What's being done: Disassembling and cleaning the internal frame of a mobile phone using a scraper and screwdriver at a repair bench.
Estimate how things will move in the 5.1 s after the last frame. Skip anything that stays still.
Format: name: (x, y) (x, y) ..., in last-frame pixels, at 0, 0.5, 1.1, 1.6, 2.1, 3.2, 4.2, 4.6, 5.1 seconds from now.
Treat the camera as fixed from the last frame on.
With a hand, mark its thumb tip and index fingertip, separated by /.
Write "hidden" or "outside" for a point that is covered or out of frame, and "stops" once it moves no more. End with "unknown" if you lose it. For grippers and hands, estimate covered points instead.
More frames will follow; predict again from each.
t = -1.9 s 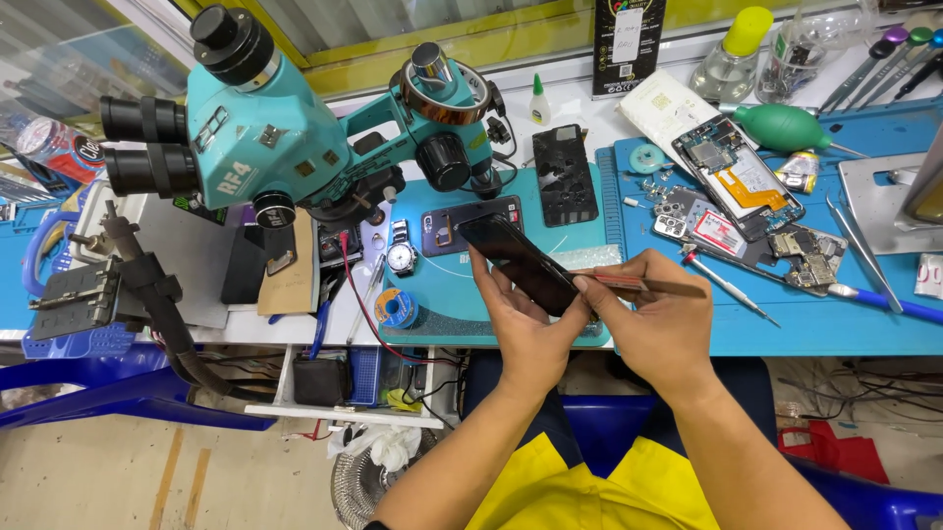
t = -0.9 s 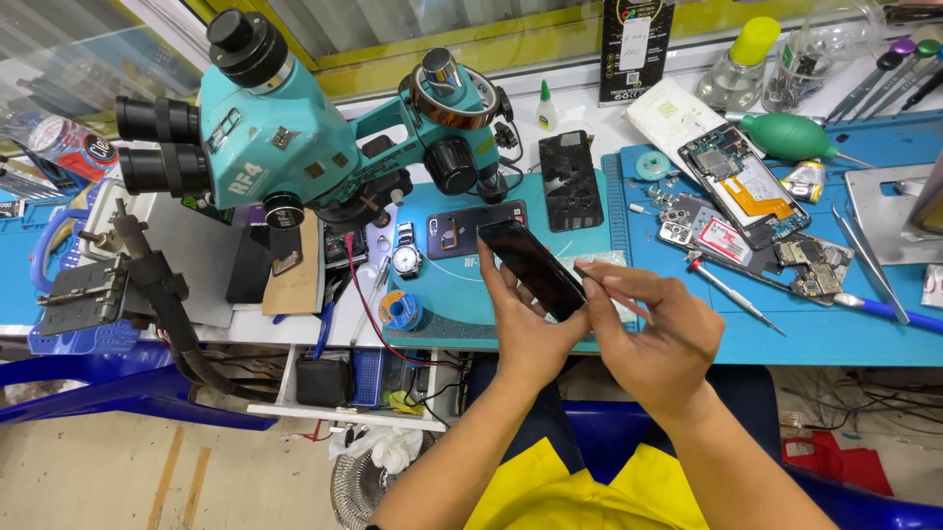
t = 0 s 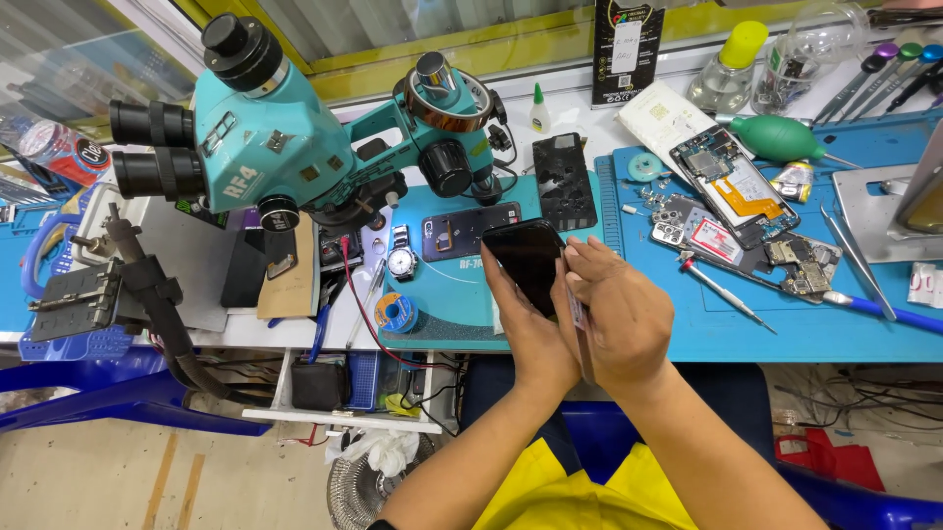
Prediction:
phone body with white battery: (528, 265) (529, 267) (546, 281) (547, 284) (531, 302) (550, 265) (518, 265) (524, 272) (525, 272)
black phone back cover: (525, 266) (526, 268) hidden hidden hidden (549, 277) (518, 271) (523, 279) (524, 279)
flat metal scraper with red label: (581, 327) (593, 308) (625, 378) (612, 406) (572, 435) (619, 251) (687, 246) (647, 273) (641, 280)
left hand: (560, 280)/(475, 247) (574, 286)/(482, 241) (552, 315)/(543, 225) (552, 325)/(567, 236) (492, 319)/(591, 234) (595, 271)/(529, 208) (508, 240)/(457, 223) (506, 246)/(461, 234) (510, 246)/(466, 236)
right hand: (564, 265)/(571, 283) (555, 259)/(571, 287) (601, 366)/(585, 311) (587, 367)/(587, 339) (558, 397)/(558, 372) (576, 253)/(564, 250) (703, 209)/(647, 242) (606, 282)/(608, 268) (595, 283)/(598, 276)

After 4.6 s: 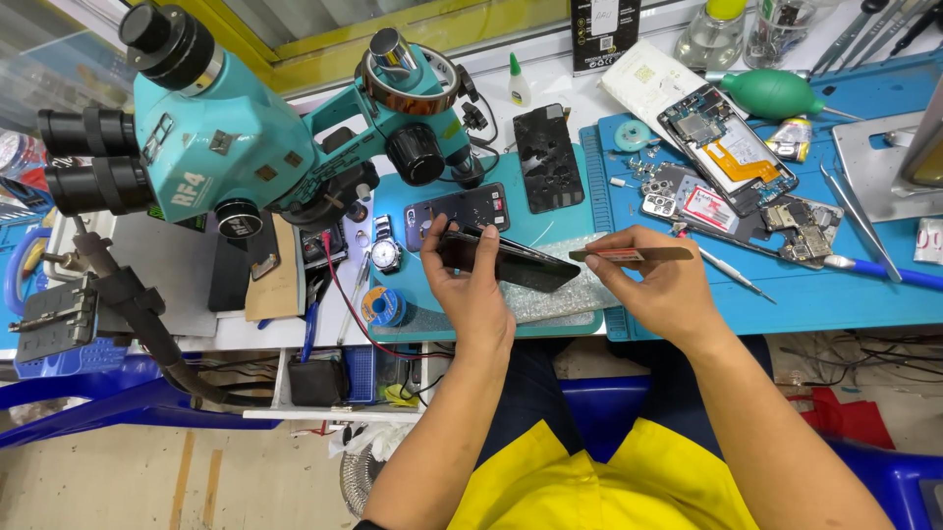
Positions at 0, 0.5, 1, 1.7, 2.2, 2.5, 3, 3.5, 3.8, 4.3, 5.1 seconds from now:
phone body with white battery: (508, 258) (509, 257) (507, 256) (517, 267) (522, 271) (498, 273) (512, 266) (521, 271) (524, 270) (521, 279) (523, 278)
black phone back cover: (508, 265) (509, 264) (507, 268) (520, 275) hidden hidden hidden hidden (533, 263) (534, 259) (541, 255)
flat metal scraper with red label: (631, 255) (623, 264) (559, 332) (628, 271) (573, 284) (573, 284) (573, 284) (573, 284) (573, 284) hidden hidden
left hand: (487, 231)/(441, 221) (491, 231)/(445, 224) (499, 235)/(452, 233) (508, 252)/(463, 242) (438, 299)/(513, 263) (408, 279)/(481, 221) (429, 272)/(490, 220) (484, 259)/(500, 227) (549, 293)/(479, 224) (545, 294)/(474, 224) (544, 300)/(480, 221)
right hand: (594, 263)/(596, 248) (582, 265)/(585, 257) (555, 278)/(554, 282) (610, 286)/(622, 232) (554, 300)/(532, 301) (562, 329)/(534, 303) (541, 324)/(553, 261) (554, 318)/(560, 263) (565, 308)/(569, 256) (567, 303)/(574, 249) (576, 302)/(580, 244)

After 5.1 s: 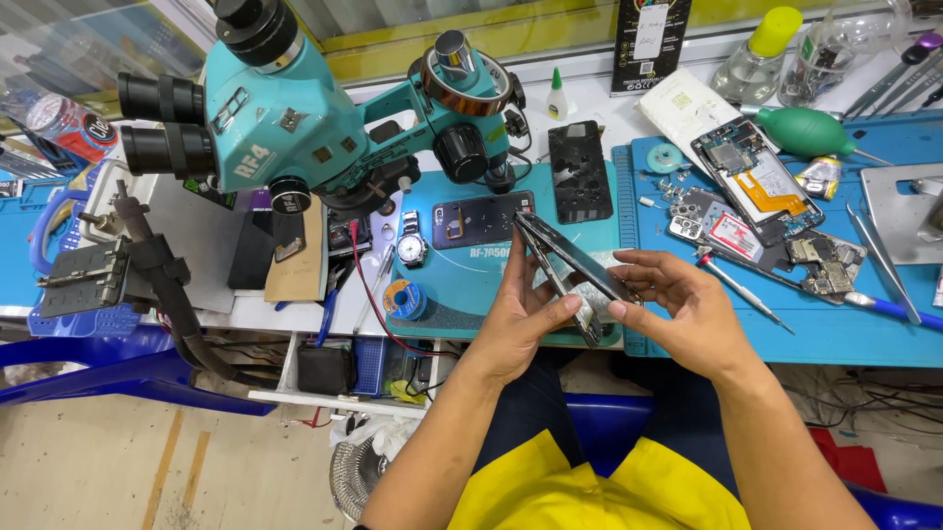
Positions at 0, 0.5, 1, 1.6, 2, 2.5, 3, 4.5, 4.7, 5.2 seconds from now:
phone body with white battery: (560, 283) (577, 289) (567, 294) (560, 301) (568, 312) (576, 309) (579, 312) (576, 299) (567, 295) (544, 271)
black phone back cover: (578, 262) (593, 287) (589, 284) (584, 294) (611, 305) (609, 299) (623, 309) (600, 291) (598, 291) (604, 248)
left hand: (581, 304)/(521, 224) (599, 325)/(546, 226) (586, 336)/(549, 214) (573, 339)/(557, 238) (582, 354)/(569, 234) (581, 342)/(562, 235) (584, 348)/(570, 234) (588, 352)/(570, 233) (584, 347)/(561, 222) (548, 306)/(532, 216)
right hand: (609, 311)/(617, 256) (587, 324)/(589, 215) (573, 326)/(582, 203) (551, 330)/(552, 215) (585, 318)/(570, 230) (587, 311)/(577, 223) (602, 318)/(583, 230) (589, 330)/(598, 211) (602, 321)/(610, 218) (636, 239)/(634, 252)

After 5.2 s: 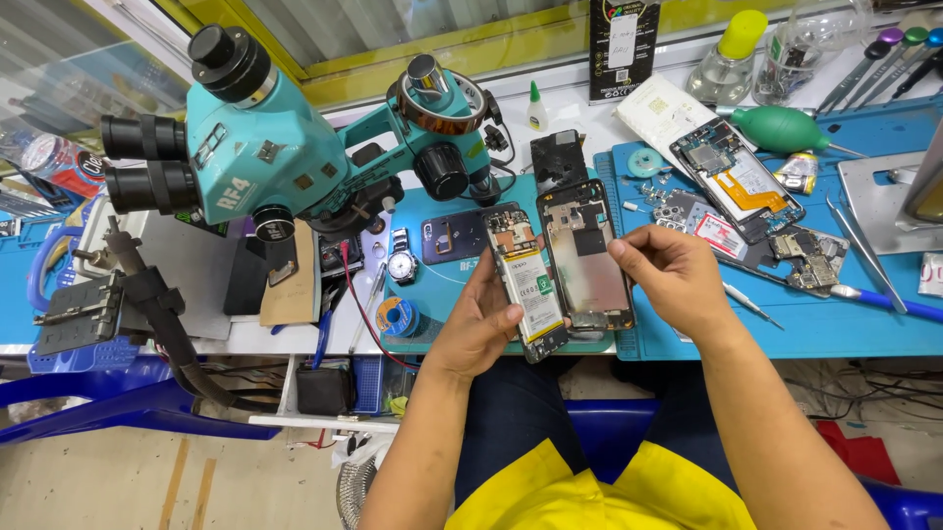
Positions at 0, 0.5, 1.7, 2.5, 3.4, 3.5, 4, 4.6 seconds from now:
phone body with white battery: (526, 283) (505, 294) (456, 305) (567, 280) (569, 286) (571, 286) (580, 287) (589, 289)
black phone back cover: (585, 256) (648, 217) hidden (465, 278) stops
left hand: (531, 317)/(512, 229) (474, 296)/(493, 250) (471, 334)/(436, 268) (565, 297)/(564, 256) (557, 295)/(568, 258) (558, 297)/(567, 259) (578, 310)/(584, 262) (580, 314)/(585, 261)
right hand: (615, 245)/(615, 258) (686, 201)/(682, 213) (490, 256)/(493, 259) (594, 315)/(607, 232) (629, 270)/(654, 275) (628, 265)/(655, 279) (622, 254)/(657, 272) (621, 260)/(641, 268)

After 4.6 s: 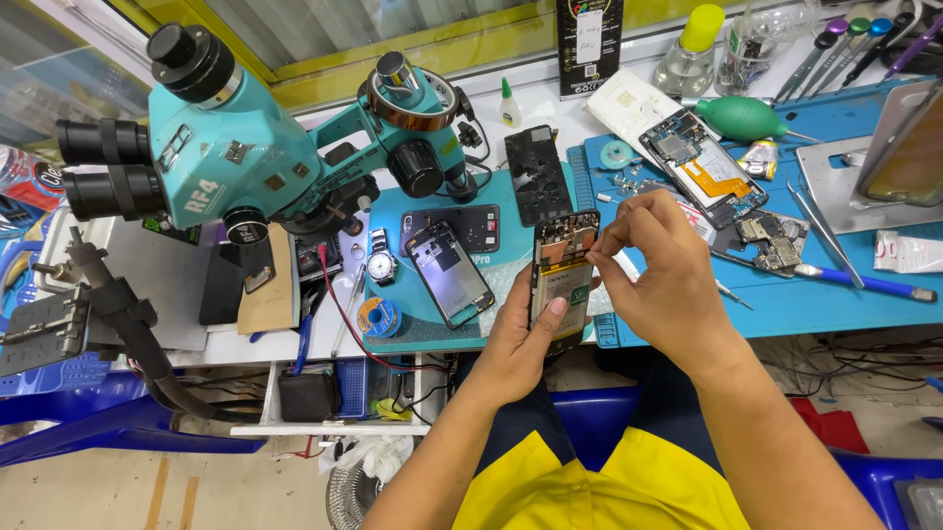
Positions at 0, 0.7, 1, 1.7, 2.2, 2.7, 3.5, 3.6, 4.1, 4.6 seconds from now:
phone body with white battery: (564, 277) (536, 266) (533, 266) (534, 263) (536, 264) (535, 265) (551, 272) stops
left hand: (557, 302)/(559, 249) (545, 283)/(529, 241) (552, 287)/(525, 242) (547, 278)/(539, 242) (545, 284)/(523, 246) (552, 281)/(523, 245) (550, 295)/(542, 243) (550, 293)/(542, 242) (552, 294)/(544, 241) (544, 294)/(537, 242)
right hand: (594, 247)/(613, 253) (626, 238)/(631, 240) (622, 248)/(624, 247) (590, 274)/(589, 270) (595, 280)/(591, 279) (598, 274)/(594, 272) (580, 271)/(580, 281) (577, 271)/(576, 285) (575, 277)/(577, 294) (573, 279)/(571, 301)

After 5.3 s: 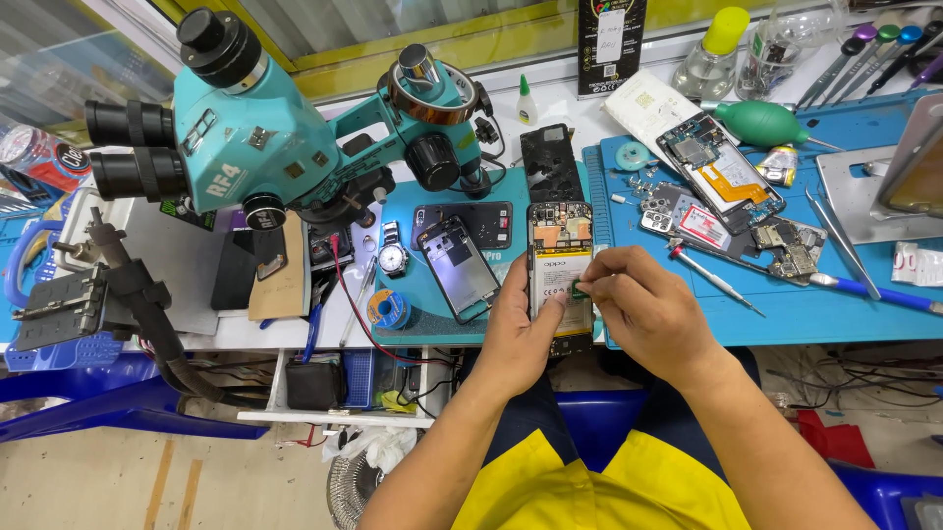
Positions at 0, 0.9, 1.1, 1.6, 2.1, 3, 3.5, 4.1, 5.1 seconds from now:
phone body with white battery: (561, 277) (563, 277) (544, 267) (537, 263) (541, 262) (573, 268) stops
left hand: (560, 295)/(555, 244) (561, 298)/(559, 248) (546, 285)/(532, 246) (564, 273)/(522, 238) (556, 278)/(524, 240) (576, 307)/(572, 232) (580, 309)/(578, 235) (580, 307)/(581, 237) (572, 309)/(576, 235)
right hand: (592, 279)/(595, 305) (588, 279)/(596, 303) (596, 270)/(602, 279) (595, 284)/(596, 249) (592, 289)/(594, 263) (605, 279)/(591, 292) (611, 279)/(603, 297) (605, 281)/(599, 293) (598, 279)/(600, 285)

